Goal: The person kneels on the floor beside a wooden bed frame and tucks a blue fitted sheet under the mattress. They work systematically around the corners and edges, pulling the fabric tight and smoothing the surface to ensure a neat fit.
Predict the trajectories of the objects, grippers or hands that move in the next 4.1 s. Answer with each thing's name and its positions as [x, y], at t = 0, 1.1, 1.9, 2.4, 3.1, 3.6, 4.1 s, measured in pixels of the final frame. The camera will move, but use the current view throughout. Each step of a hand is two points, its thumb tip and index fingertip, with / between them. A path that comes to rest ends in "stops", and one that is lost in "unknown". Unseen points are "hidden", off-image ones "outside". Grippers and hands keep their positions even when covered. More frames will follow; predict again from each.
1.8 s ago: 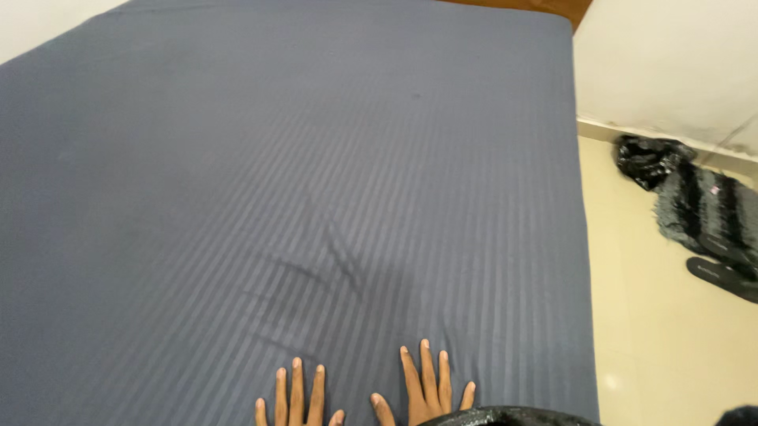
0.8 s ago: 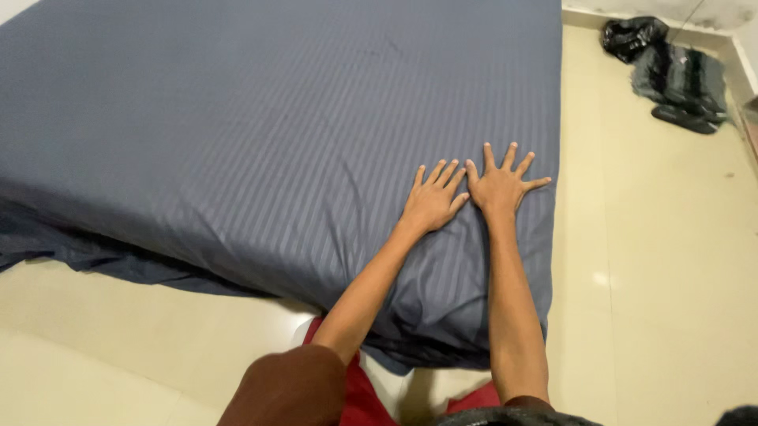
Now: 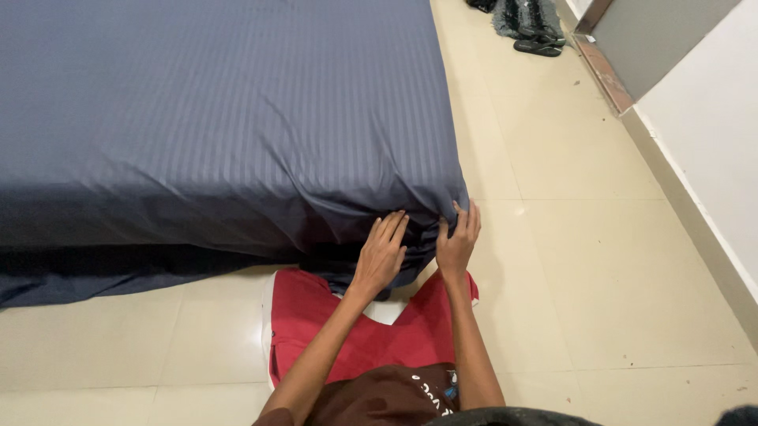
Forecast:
blue striped bed sheet: [237, 124] [256, 105] [233, 127] [233, 143] [229, 133] [236, 143] [220, 155]
left hand: [403, 247]/[404, 214] [416, 241]/[418, 216] [363, 227]/[372, 209] [373, 213]/[366, 205] [380, 179]/[396, 153] [372, 234]/[374, 206] [390, 209]/[375, 215]
right hand: [444, 217]/[455, 203] [471, 178]/[436, 172] [415, 207]/[384, 202] [396, 259]/[397, 238] [380, 244]/[407, 227] [374, 243]/[396, 215] [397, 238]/[395, 212]

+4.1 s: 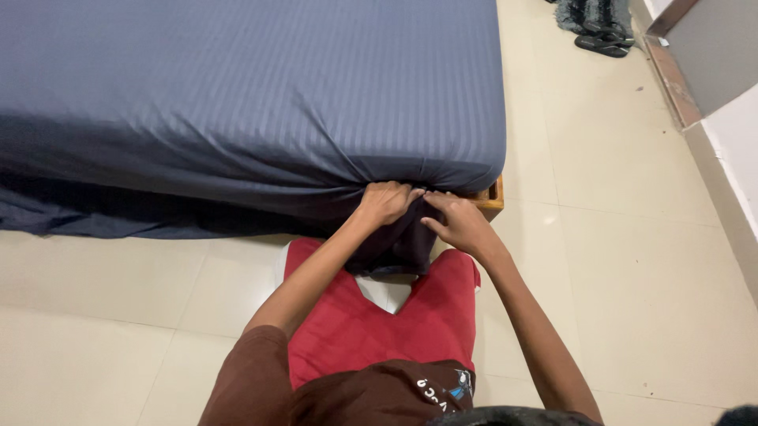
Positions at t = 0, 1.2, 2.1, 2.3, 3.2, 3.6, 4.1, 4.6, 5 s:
blue striped bed sheet: [261, 112] [265, 106] [264, 120] [270, 113] [260, 111] [261, 123] [246, 98] [238, 107] [228, 112]
left hand: [420, 193]/[403, 197] [384, 232]/[392, 190] [375, 221]/[384, 197] [373, 222]/[386, 193] [391, 190]/[384, 194] [389, 192]/[384, 186] [367, 214]/[380, 186] [384, 208]/[383, 186] [333, 223]/[324, 187]
right hand: [424, 222]/[425, 195] [395, 219]/[404, 206] [400, 252]/[403, 191] [405, 239]/[403, 194] [397, 264]/[407, 216] [397, 243]/[405, 195] [384, 213]/[392, 184] [384, 224]/[394, 191] [358, 258]/[358, 214]

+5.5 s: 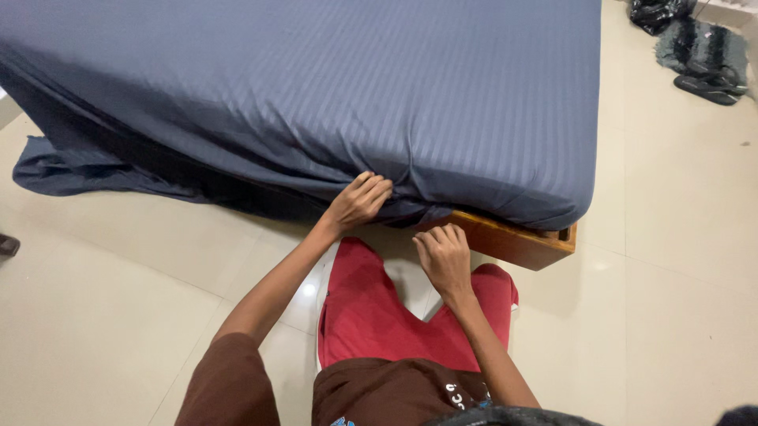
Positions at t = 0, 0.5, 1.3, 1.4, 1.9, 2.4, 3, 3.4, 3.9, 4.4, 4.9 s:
blue striped bed sheet: [320, 101] [333, 101] [332, 88] [337, 88] [343, 86] [341, 93] [347, 96] [321, 87] [279, 68] [272, 61] [281, 71]
left hand: [381, 198]/[386, 188] [385, 204]/[383, 198] [389, 176]/[399, 120] [384, 164]/[411, 120] [400, 169]/[423, 137] [392, 174]/[416, 135] [355, 197]/[372, 174] [342, 182]/[350, 173] [347, 180]/[344, 180] [347, 141]/[369, 111] [378, 153]/[397, 130]
right hand: [417, 240]/[420, 234] [439, 201]/[441, 163] [438, 197]/[439, 160] [429, 201]/[437, 159] [428, 166]/[428, 146] [418, 193]/[426, 142] [419, 166]/[413, 136] [424, 173]/[412, 136] [388, 193]/[413, 136] [403, 180]/[415, 143] [396, 177]/[405, 132]

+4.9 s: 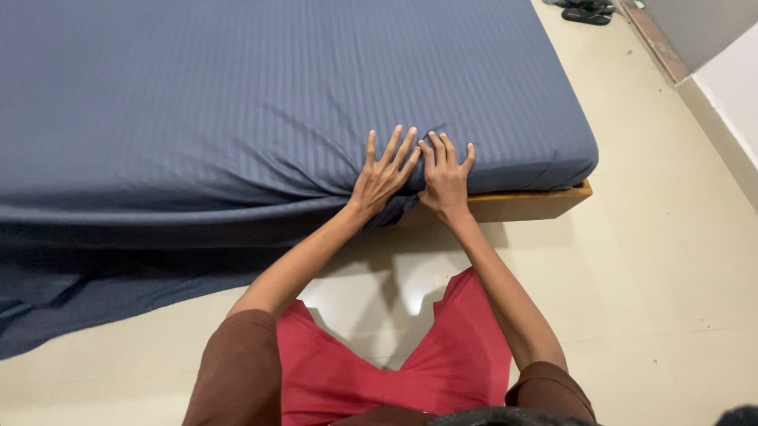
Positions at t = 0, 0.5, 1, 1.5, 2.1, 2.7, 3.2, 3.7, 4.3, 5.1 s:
blue striped bed sheet: [278, 124] [282, 136] [287, 123] [275, 133] [267, 128] [279, 121] [279, 103] [268, 119] [278, 116] [278, 121]
left hand: [403, 172]/[419, 145] [385, 199]/[404, 154] [367, 172]/[369, 143] [368, 184]/[367, 160] [329, 210]/[326, 214] [309, 178]/[322, 145] [324, 168]/[334, 133] [336, 195]/[331, 140] [331, 172]/[349, 139] [277, 211]/[282, 195]
right hand: [425, 187]/[425, 144] [407, 201]/[418, 147] [385, 168]/[375, 137] [390, 210]/[368, 150] [368, 197]/[370, 152] [363, 197]/[368, 156] [356, 173]/[341, 143] [359, 188]/[336, 147] [381, 189]/[356, 154] [322, 205]/[309, 156]

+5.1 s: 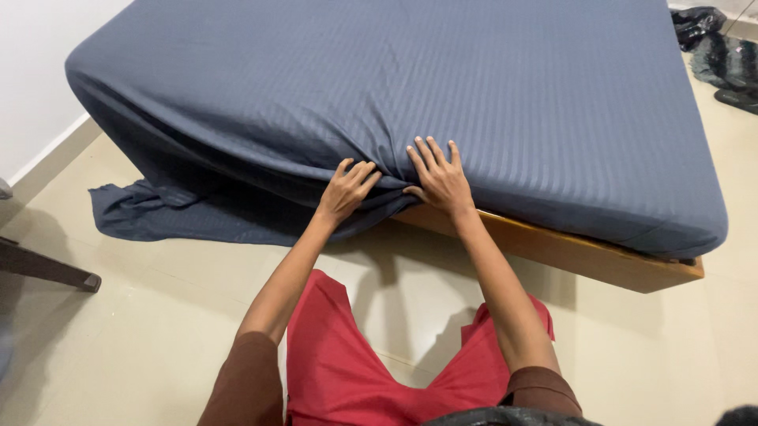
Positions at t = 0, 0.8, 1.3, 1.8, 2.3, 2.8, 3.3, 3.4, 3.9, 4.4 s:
blue striped bed sheet: [397, 106] [392, 104] [388, 100] [406, 95] [419, 111] [399, 114] [349, 97] [341, 101] [346, 89] [364, 89]
left hand: [366, 184]/[376, 172] [370, 191]/[369, 186] [379, 179]/[365, 178] [373, 161]/[398, 116] [372, 155]/[391, 128] [367, 177]/[373, 151] [341, 172]/[340, 167] [344, 176]/[335, 178] [351, 172]/[352, 130] [346, 164]/[379, 120]
right hand: [406, 193]/[412, 144] [413, 194]/[409, 148] [410, 185]/[413, 153] [405, 169]/[394, 139] [393, 185]/[392, 141] [397, 191]/[389, 142] [386, 185]/[393, 149] [385, 182]/[393, 151] [386, 175]/[392, 146] [378, 183]/[380, 143]

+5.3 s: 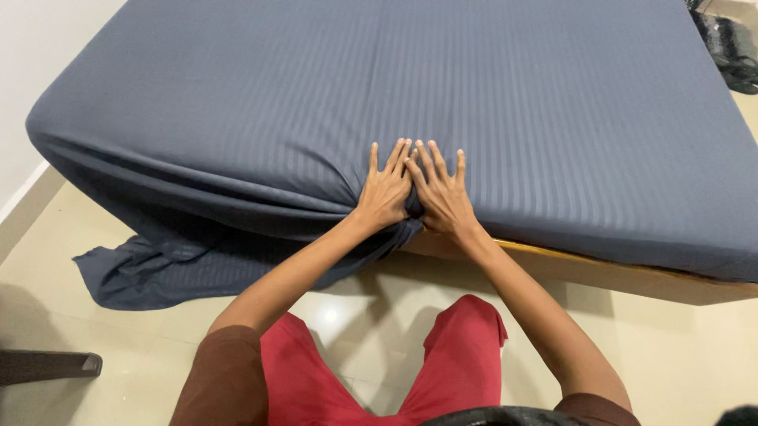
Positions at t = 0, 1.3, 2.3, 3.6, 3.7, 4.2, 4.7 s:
blue striped bed sheet: [391, 130] [396, 126] [388, 126] [381, 123] stops
left hand: [410, 208]/[414, 152] [425, 184]/[441, 161] [358, 204]/[359, 196] [333, 175]/[354, 134] [341, 178]/[364, 137] [337, 164]/[363, 140] [338, 181]/[355, 158]
right hand: [425, 208]/[410, 159] [436, 206]/[424, 157] [403, 211]/[425, 159] [385, 180]/[370, 158] [383, 179]/[368, 158] [370, 219]/[370, 198] [330, 224]/[363, 213]

